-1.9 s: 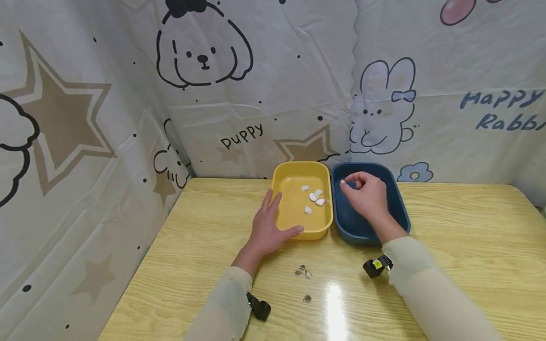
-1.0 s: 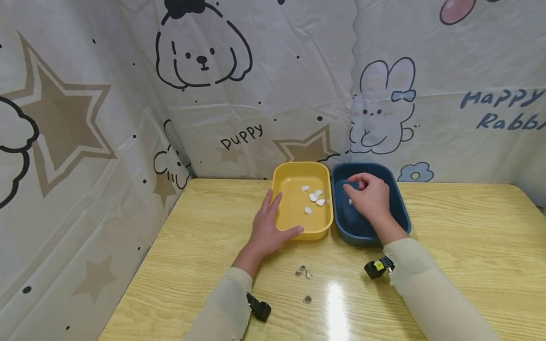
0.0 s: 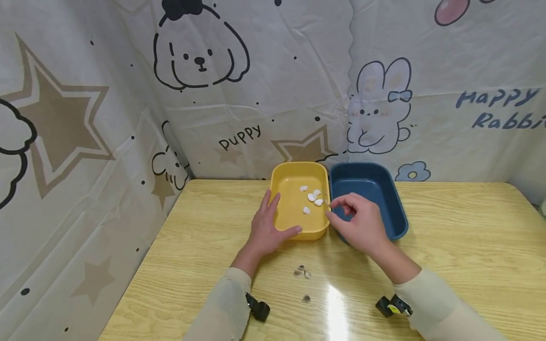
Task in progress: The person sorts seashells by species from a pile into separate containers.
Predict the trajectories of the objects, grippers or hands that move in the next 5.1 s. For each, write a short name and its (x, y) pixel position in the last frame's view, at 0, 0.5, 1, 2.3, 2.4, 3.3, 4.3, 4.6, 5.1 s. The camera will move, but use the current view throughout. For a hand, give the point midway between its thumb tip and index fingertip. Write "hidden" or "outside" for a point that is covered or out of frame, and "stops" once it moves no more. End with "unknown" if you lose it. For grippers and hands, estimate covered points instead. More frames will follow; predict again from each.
small grey and white seashell: (307, 274) (307, 274) (307, 274) (307, 272) (307, 272) (311, 271) (315, 247) (320, 234) (329, 212)
right hand: (328, 210) (317, 236) (312, 250) (306, 271) (306, 271) (310, 269) (314, 247) (319, 235) (327, 213)

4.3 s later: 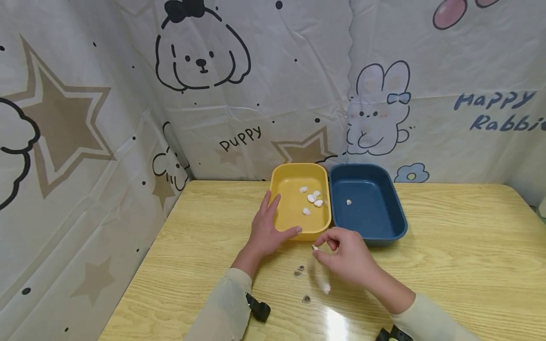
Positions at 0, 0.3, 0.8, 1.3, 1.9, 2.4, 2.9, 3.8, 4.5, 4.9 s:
small grey and white seashell: (315, 247) (320, 234) (329, 213) (337, 199) (345, 188) (348, 185) (347, 188) (342, 207) stops
right hand: (314, 247) (319, 235) (327, 214) (335, 200) (343, 189) (345, 186) (345, 189) (341, 188) (326, 214) (320, 235)

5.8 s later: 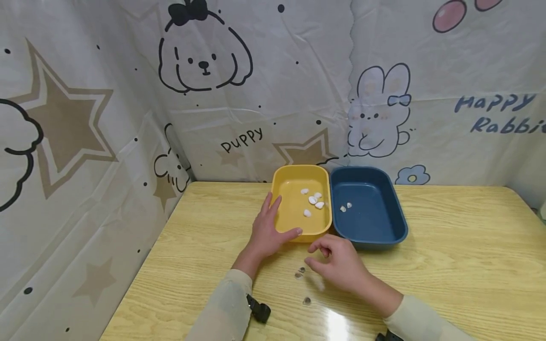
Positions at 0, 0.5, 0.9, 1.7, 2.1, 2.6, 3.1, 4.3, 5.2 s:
small dark grey seashell: (302, 270) (302, 270) (302, 269) (301, 271) (303, 270) (308, 253) (315, 232) (339, 190) (349, 188)
right hand: (307, 254) (305, 261) (302, 266) (302, 268) (304, 267) (309, 253) (315, 233) (340, 192) (350, 189)

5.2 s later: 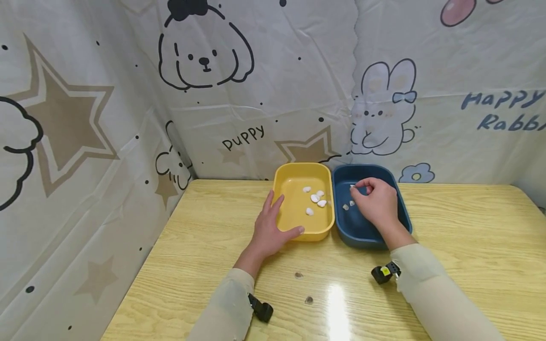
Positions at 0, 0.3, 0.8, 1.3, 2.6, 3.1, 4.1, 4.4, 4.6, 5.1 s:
small dark grey seashell: (352, 187) (353, 186) (354, 209) stops
right hand: (352, 188) (353, 187) (355, 186) (352, 186) (313, 244) (304, 255) (296, 271) stops

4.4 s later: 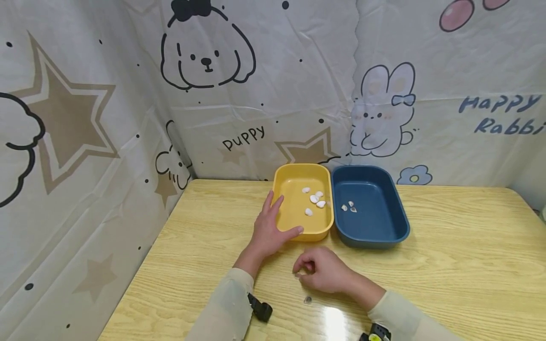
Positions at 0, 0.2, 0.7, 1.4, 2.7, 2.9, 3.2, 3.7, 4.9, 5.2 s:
small brown seashell: (297, 275) (297, 275) (298, 275) (298, 277) (316, 246) (322, 231) (332, 213) (348, 192) (361, 190) (357, 208)
right hand: (296, 272) (296, 272) (296, 273) (296, 275) (317, 245) (323, 233) (332, 215) (348, 195) (361, 189) (360, 189)

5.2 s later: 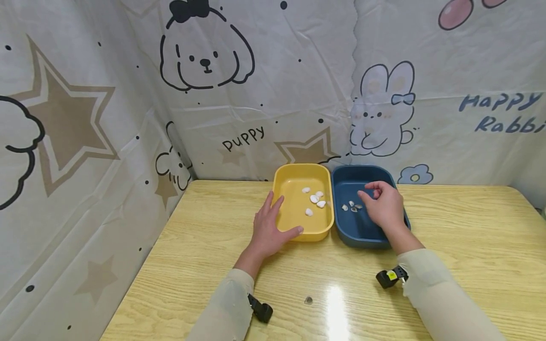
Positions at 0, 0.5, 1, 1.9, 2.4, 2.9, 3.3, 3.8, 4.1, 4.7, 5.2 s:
right hand: (361, 188) (356, 189) (342, 210) (317, 265) (308, 290) (307, 297) stops

